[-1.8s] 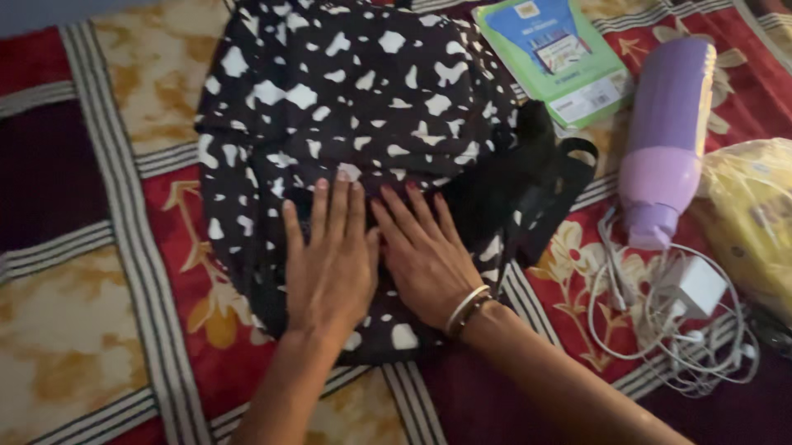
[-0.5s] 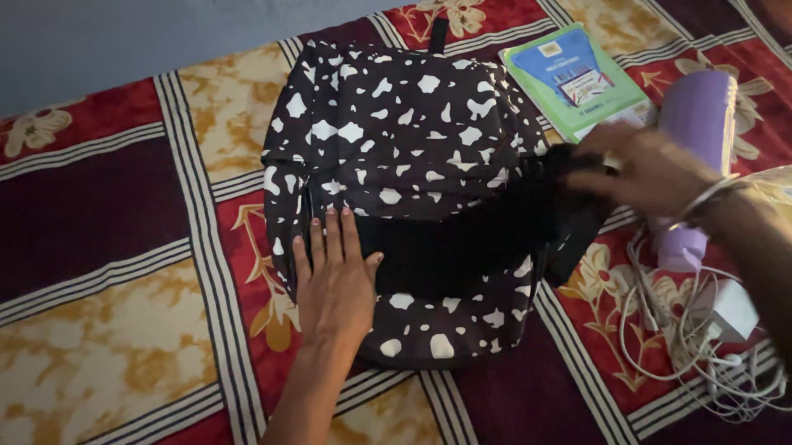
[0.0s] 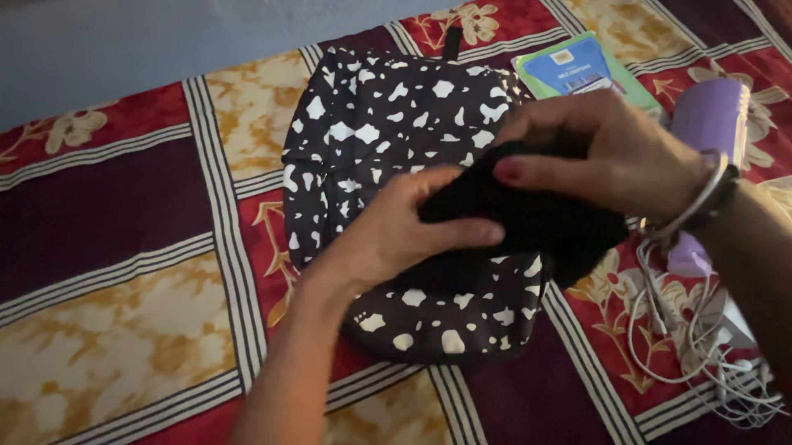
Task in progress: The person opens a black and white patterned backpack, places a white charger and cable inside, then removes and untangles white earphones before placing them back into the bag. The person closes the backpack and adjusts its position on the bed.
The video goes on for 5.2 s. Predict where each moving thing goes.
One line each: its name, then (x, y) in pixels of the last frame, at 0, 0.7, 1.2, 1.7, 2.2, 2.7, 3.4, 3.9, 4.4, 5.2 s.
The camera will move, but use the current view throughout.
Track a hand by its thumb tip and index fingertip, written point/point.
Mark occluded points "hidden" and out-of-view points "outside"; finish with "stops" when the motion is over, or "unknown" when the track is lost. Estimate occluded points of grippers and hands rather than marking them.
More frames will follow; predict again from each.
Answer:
black fabric arm sleeve: (520, 210) (429, 258) (416, 227) (428, 228) (359, 189) (381, 206) (407, 227) (402, 238) (409, 250) (430, 246)
left hand: (504, 244)/(494, 202) (312, 236)/(315, 236) (257, 213)/(257, 219) (453, 192)/(445, 188) (205, 110)/(226, 117) (187, 155)/(200, 162) (243, 203)/(250, 216) (252, 219)/(260, 227) (262, 221)/(271, 235) (337, 203)/(339, 189)
right hand: (514, 172)/(498, 167) (554, 262)/(531, 256) (584, 204)/(572, 204) (466, 248)/(467, 186) (515, 234)/(509, 230) (561, 237)/(550, 222) (586, 190)/(579, 168) (550, 210)/(551, 201) (561, 209)/(563, 224) (528, 221)/(509, 186)

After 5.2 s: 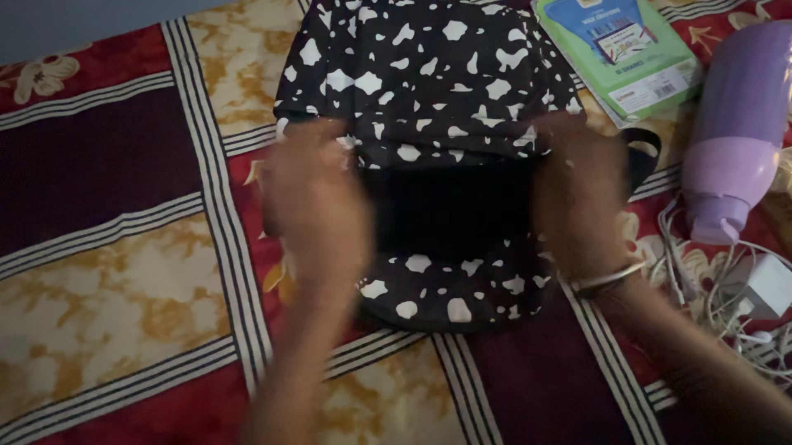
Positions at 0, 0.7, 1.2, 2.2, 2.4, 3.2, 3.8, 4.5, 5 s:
black fabric arm sleeve: (439, 204) (429, 206) (424, 195) (444, 186) (420, 217) (460, 203) (453, 202) (443, 209) (454, 213)
left hand: (336, 154)/(339, 138) (374, 210)/(344, 166) (306, 180)/(293, 171) (392, 152)/(374, 139) (389, 201)/(353, 183) (450, 178)/(415, 132) (449, 172)/(415, 127) (419, 160)/(389, 111) (463, 184)/(447, 140)
right hand: (548, 178)/(529, 139) (504, 231)/(517, 175) (543, 183)/(555, 187) (538, 96)/(540, 85) (451, 230)/(451, 187) (475, 213)/(493, 154) (450, 171)/(476, 150) (462, 192)/(474, 168) (467, 200)/(465, 171)

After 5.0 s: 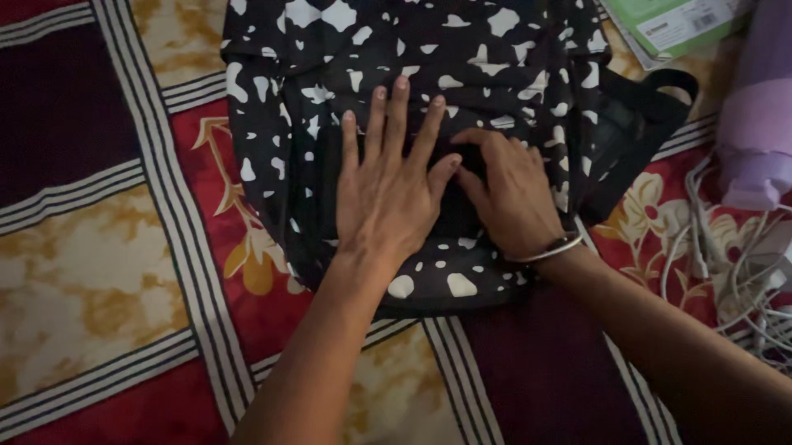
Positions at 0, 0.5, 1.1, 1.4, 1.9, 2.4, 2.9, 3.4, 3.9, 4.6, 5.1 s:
black and white patterned backpack: (408, 111) (408, 111) (408, 111) (408, 111) (408, 111) (408, 111) (408, 111) (408, 111) (408, 111) (408, 111) (370, 120)
black fabric arm sleeve: (445, 192) (446, 193) (415, 190) (408, 192) (404, 199) (428, 206) (426, 205) (711, 173) (629, 228) (561, 194) (522, 307)
black fabric arm sleeve: hidden hidden hidden hidden hidden hidden hidden (720, 318) (670, 307) stops
left hand: (457, 157)/(438, 99) (458, 158)/(440, 98) (356, 130)/(337, 81) (438, 145)/(416, 87) (321, 153)/(266, 98) (413, 188)/(399, 160) (457, 225)/(432, 152) (723, 110)/(626, 101) (634, 210)/(618, 191) (568, 162)/(546, 137) (434, 206)/(483, 174)
right hand: (461, 175)/(460, 140) (460, 175)/(464, 143) (458, 175)/(462, 146) (425, 194)/(426, 141) (456, 251)/(486, 156) (476, 340)/(447, 299) (479, 345)/(451, 312) (464, 338)/(444, 300) (466, 316)/(448, 291) (465, 314)/(459, 295) (532, 49)/(541, 51)

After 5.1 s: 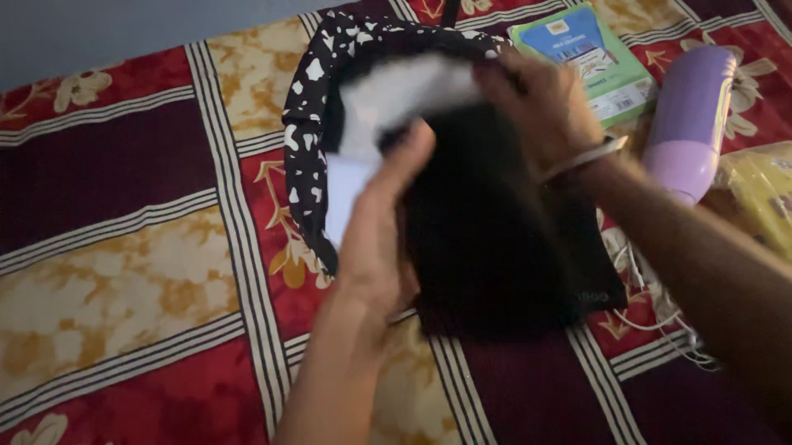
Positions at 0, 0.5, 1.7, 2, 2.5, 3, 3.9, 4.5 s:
black and white patterned backpack: (384, 142) (406, 133) (427, 132) (426, 132) (417, 127) (417, 137) (388, 128) (388, 128)
black fabric arm sleeve: (476, 222) (485, 137) hidden hidden hidden hidden hidden hidden
black fabric arm sleeve: (592, 266) (592, 266) (592, 266) (592, 266) (592, 266) (564, 250) (538, 82) (375, 176)
left hand: (423, 155)/(452, 148) (457, 76)/(443, 75) (449, 125)/(438, 113) (436, 140)/(428, 124) (419, 183)/(420, 155) (426, 292)/(425, 280) (538, 126)/(482, 89) (384, 189)/(385, 152)
right hand: (485, 90)/(492, 92) outside (483, 176)/(465, 171) (484, 193)/(462, 188) (456, 242)/(432, 223) (555, 236)/(571, 202) (579, 56)/(560, 25) (433, 291)/(427, 238)

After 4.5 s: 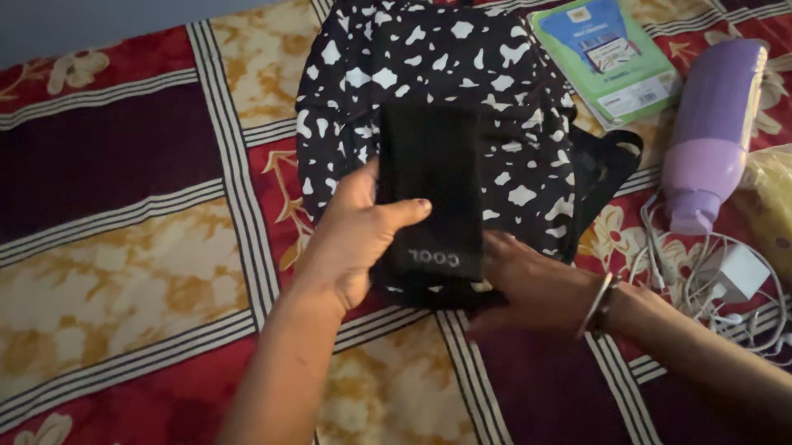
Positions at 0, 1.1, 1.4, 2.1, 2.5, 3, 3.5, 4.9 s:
black and white patterned backpack: (439, 142) (469, 117) (478, 107) (432, 135) (435, 142) (431, 150) (439, 136) (513, 131)
black fabric arm sleeve: (431, 192) (499, 92) (497, 96) hidden hidden hidden hidden hidden
purple water bottle: (712, 133) (712, 133) (712, 133) (712, 133) (712, 133) (712, 133) (712, 133) outside
left hand: (430, 202)/(426, 161) (466, 58)/(444, 42) (443, 43)/(445, 34) (389, 143)/(374, 138) (386, 151)/(371, 147) (387, 134)/(374, 131) (404, 102)/(392, 99) (467, 53)/(431, 17)
right hand: (468, 302)/(460, 247) outside (578, 10)/(567, 21) (534, 121)/(507, 134) (510, 180)/(476, 177) (425, 76)/(442, 33) (446, 78)/(461, 34) (677, 198)/(684, 129)

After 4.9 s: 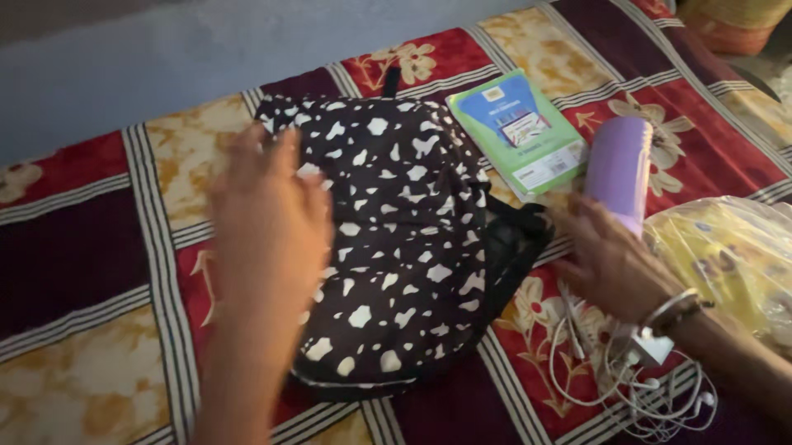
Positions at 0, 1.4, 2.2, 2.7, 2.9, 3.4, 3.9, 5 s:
purple water bottle: (616, 185) (645, 239) stops
white charger with cable: (650, 344) (634, 323) (720, 109) (553, 84) (415, 129) (314, 67) (380, 39) (572, 149)
white wired earphones: (668, 402) (668, 402) (593, 323) (565, 305) stops
left hand: (319, 185)/(291, 155) (457, 234)/(425, 195) outside/(719, 110) unknown
right hand: (551, 271)/(550, 210) (621, 356)/(645, 291) (664, 195)/(701, 84) (558, 191)/(530, 192) (584, 214)/(567, 240) (594, 168)/(579, 184) (606, 132)/(583, 163) (657, 37)/(649, 72)

